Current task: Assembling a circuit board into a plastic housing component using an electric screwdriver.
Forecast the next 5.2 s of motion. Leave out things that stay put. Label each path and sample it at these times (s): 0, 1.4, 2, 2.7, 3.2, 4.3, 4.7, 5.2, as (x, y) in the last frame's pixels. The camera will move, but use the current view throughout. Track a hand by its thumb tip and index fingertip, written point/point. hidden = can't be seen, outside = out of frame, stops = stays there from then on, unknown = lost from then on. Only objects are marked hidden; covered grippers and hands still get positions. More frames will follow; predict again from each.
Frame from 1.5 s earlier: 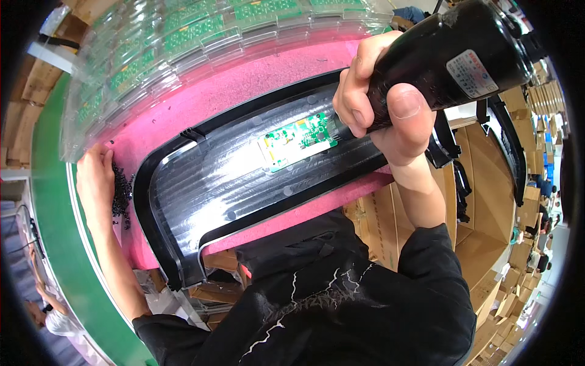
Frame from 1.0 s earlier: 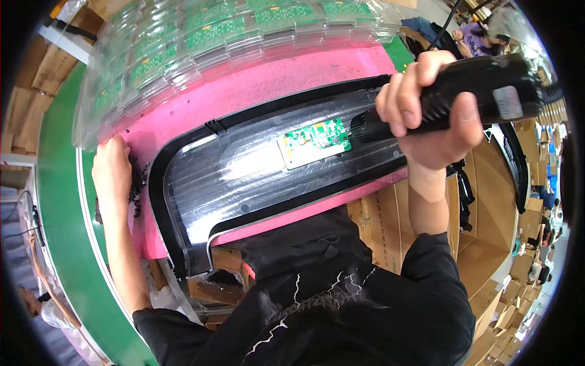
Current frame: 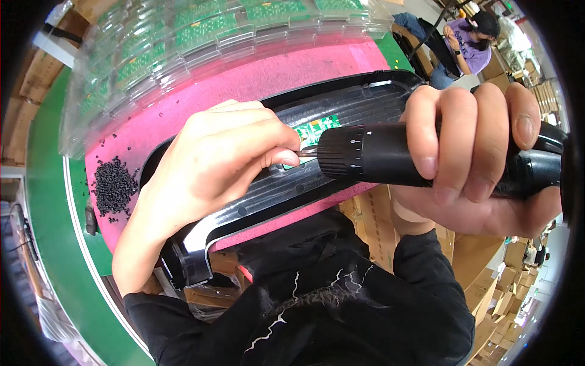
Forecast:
black electric screwdriver: (439, 157) (398, 147) (367, 72) (366, 50) stops
black plastic housing with circuit board: (288, 169) (267, 176) (275, 166) (296, 146) (31, 225) (67, 299) stops
black plastic housing: (500, 128) (500, 128) (500, 128) (526, 171) (506, 147) (308, 157) (302, 157) (292, 175)
left hand: (288, 164)/(281, 147) (242, 125)/(245, 104) (241, 123)/(245, 103) (146, 205)/(141, 192) (66, 300)/(58, 284) (208, 156)/(202, 130) (224, 157)/(218, 146) (223, 161)/(220, 148)
right hand: (543, 244)/(530, 139) (359, 269)/(300, 149) (376, 14)/(347, 30) (516, 117)/(501, 119) (484, 126)/(480, 126) (306, 142)/(297, 134) outside outside

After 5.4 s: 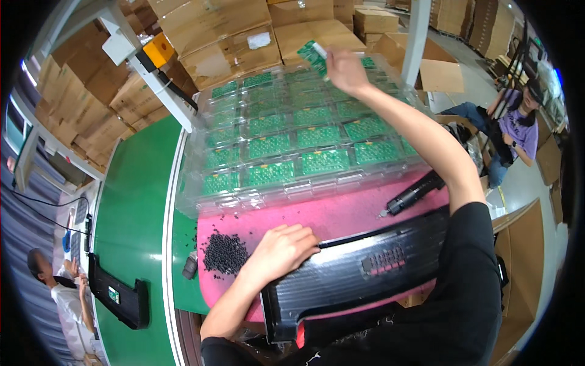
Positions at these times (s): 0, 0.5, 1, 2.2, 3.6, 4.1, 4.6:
black electric screwdriver: (416, 192) (416, 192) (416, 192) (416, 192) (403, 171) (424, 224) (448, 253)
green circuit board: (314, 58) (331, 203) (393, 237) (375, 258) (372, 254) stops
left hand: (316, 252)/(312, 243) (334, 229)/(344, 200) (359, 259)/(367, 214) (346, 276)/(352, 248) (233, 242)/(236, 234) (327, 246)/(332, 234) (358, 249)/(361, 247)
right hand: (327, 58)/(323, 57) (358, 209)/(361, 181) (412, 253)/(424, 214) (397, 265)/(397, 239) (400, 151)/(396, 144) (480, 193)/(440, 184) (504, 298)/(483, 257)

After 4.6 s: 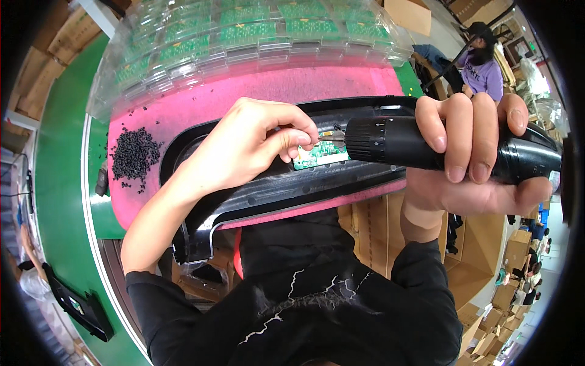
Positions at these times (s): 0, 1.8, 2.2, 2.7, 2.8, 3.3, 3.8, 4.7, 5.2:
black electric screwdriver: (443, 145) (422, 86) (434, 111) (437, 129) (437, 131) (405, 96) (372, 86) (428, 140) (429, 159)
left hand: (305, 139)/(309, 137) (255, 157)/(294, 148) (285, 146)/(308, 133) (310, 149)/(327, 124) (309, 146)/(325, 128) (289, 101)/(287, 96) (286, 112)/(286, 104) (304, 143)/(305, 130) (302, 150)/(301, 138)
right hand: (543, 212)/(525, 130) (395, 82)/(379, 71) (508, 115)/(448, 75) (526, 155)/(476, 95) (525, 167)/(475, 99) (439, 99)/(360, 70) (364, 92)/(317, 76) (527, 203)/(476, 114) (504, 245)/(459, 138)

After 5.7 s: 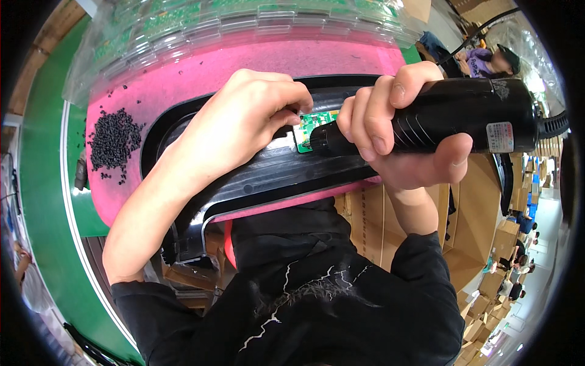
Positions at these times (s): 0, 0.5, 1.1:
black electric screwdriver: (430, 119) (423, 92) (432, 108)
left hand: (296, 120)/(302, 104) (301, 114)/(289, 105) (295, 129)/(287, 116)
right hand: (500, 149)/(403, 87) (438, 149)/(328, 83) (413, 160)/(334, 91)

